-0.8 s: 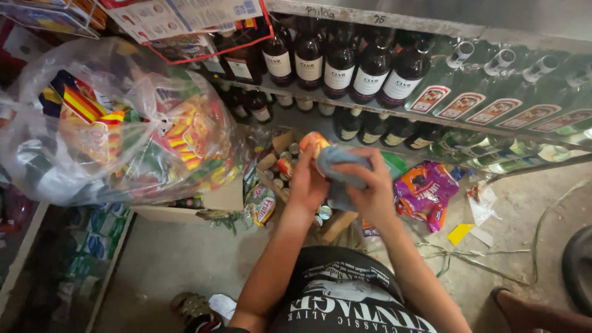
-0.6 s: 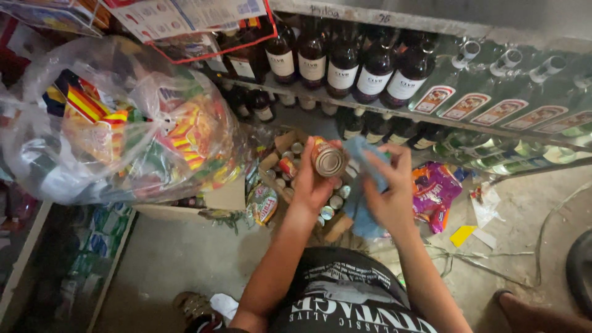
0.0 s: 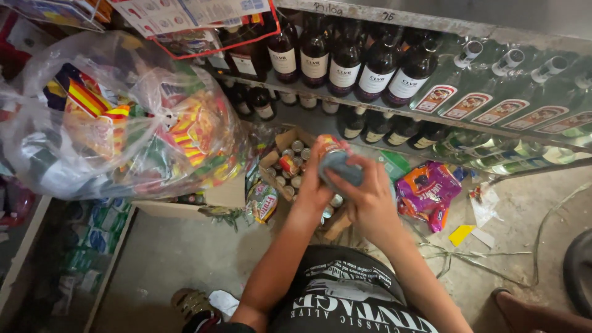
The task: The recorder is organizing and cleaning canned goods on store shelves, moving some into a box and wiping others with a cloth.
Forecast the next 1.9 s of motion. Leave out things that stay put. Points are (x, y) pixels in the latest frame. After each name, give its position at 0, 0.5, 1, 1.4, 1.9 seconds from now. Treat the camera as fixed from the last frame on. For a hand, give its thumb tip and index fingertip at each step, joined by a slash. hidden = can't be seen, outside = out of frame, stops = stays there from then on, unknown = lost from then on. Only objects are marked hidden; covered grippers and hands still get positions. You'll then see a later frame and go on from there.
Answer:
small orange-red can: (331, 152) (335, 121) outside outside outside
blue cloth: (344, 172) (383, 171) (420, 28) (420, 30) (410, 46)
left hand: (315, 143)/(336, 144) (330, 123)/(315, 88) outside outside outside
right hand: (353, 196)/(331, 171) (363, 149)/(386, 107) outside outside (401, 2)/outside

